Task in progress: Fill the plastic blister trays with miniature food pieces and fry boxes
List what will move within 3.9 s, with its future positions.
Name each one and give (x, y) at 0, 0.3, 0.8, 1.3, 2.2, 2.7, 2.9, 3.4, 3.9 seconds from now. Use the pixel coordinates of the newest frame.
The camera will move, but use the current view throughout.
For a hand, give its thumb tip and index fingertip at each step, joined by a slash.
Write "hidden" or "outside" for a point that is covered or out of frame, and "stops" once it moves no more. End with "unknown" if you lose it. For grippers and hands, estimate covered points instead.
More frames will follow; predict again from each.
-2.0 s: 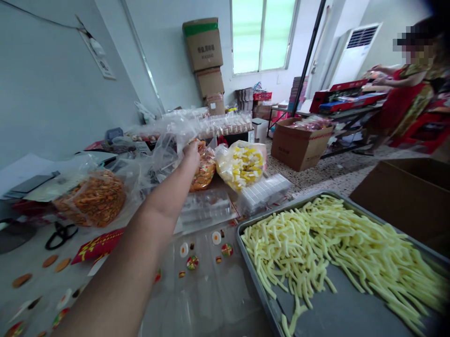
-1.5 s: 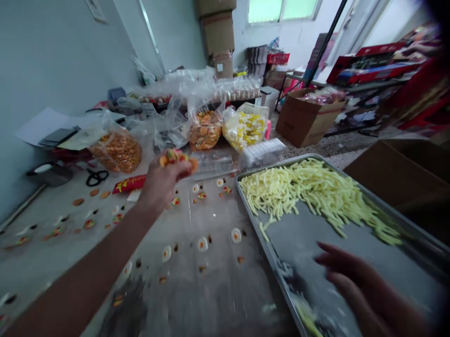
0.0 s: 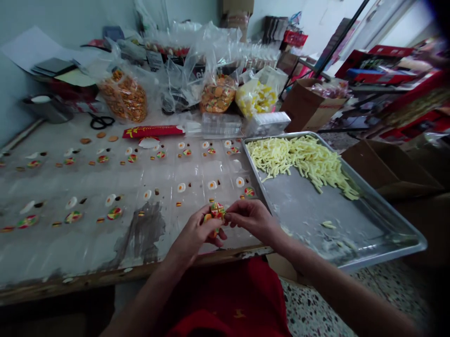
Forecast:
handful of mini pizza candies: (215, 214) (205, 212) (185, 217) (190, 225) (132, 232) (109, 241) (108, 237) (90, 247) (42, 265)
mini pizza candy: hidden hidden hidden (192, 212) hidden hidden (176, 204) (176, 204) hidden
mini pizza candy: hidden hidden hidden hidden (156, 214) hidden hidden hidden (145, 212)
left hand: (227, 218)/(225, 216) (211, 207)/(214, 210) (193, 211)/(195, 213) (199, 216)/(202, 218) (138, 223)/(142, 219) (104, 230)/(113, 221) (111, 228)/(115, 221) (105, 240)/(103, 234) (46, 254)/(50, 251)
right hand: (223, 216)/(223, 219) (215, 208)/(215, 211) (223, 192)/(227, 196) (198, 208)/(197, 207) (152, 212)/(156, 211) (131, 219)/(129, 217) (114, 250)/(105, 254) (109, 220)/(121, 223) (116, 203)/(122, 207)

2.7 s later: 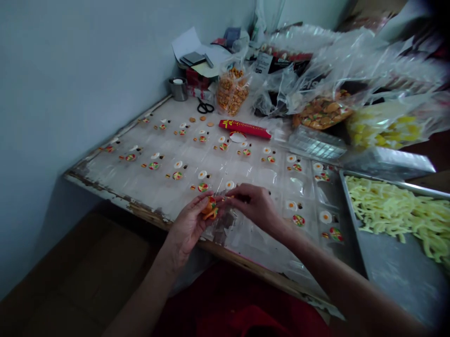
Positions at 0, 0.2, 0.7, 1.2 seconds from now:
handful of mini pizza candies: (210, 209) (210, 205) (196, 206) (172, 202)
left hand: (212, 198)/(213, 193) (217, 200)/(216, 194) (210, 207)/(203, 199) (178, 196)/(174, 194)
right hand: (227, 199)/(225, 197) (217, 219)/(210, 218) (213, 192)/(215, 197) (211, 177)/(212, 183)

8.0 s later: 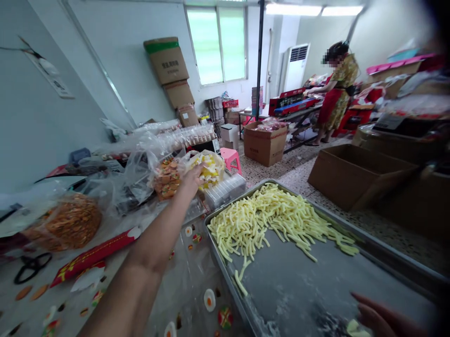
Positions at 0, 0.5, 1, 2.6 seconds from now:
handful of yellow popsicle candies: hidden (181, 220) hidden (136, 261)
left hand: (211, 161)/(209, 163) (181, 212)/(183, 208) unknown

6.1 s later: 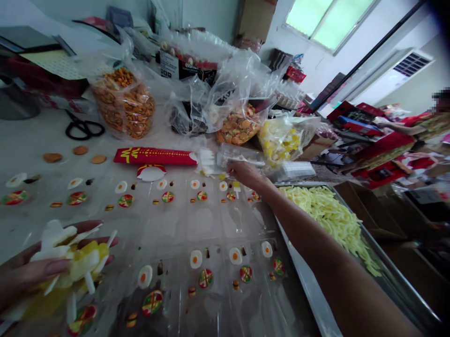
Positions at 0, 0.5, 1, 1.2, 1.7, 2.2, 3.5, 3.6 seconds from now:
handful of yellow popsicle candies: hidden (84, 272) (108, 274) (95, 278) (90, 271) (93, 268) (64, 277) (70, 263)
yellow popsicle candy: hidden hidden hidden hidden hidden hidden (107, 218) (130, 196)
right hand: (233, 174)/(229, 173) (226, 179)/(227, 181) (217, 183)/(216, 188) (220, 175)/(220, 175) (212, 175)/(215, 175) (192, 181)/(190, 182) (119, 215)/(121, 213) (134, 195)/(137, 195)

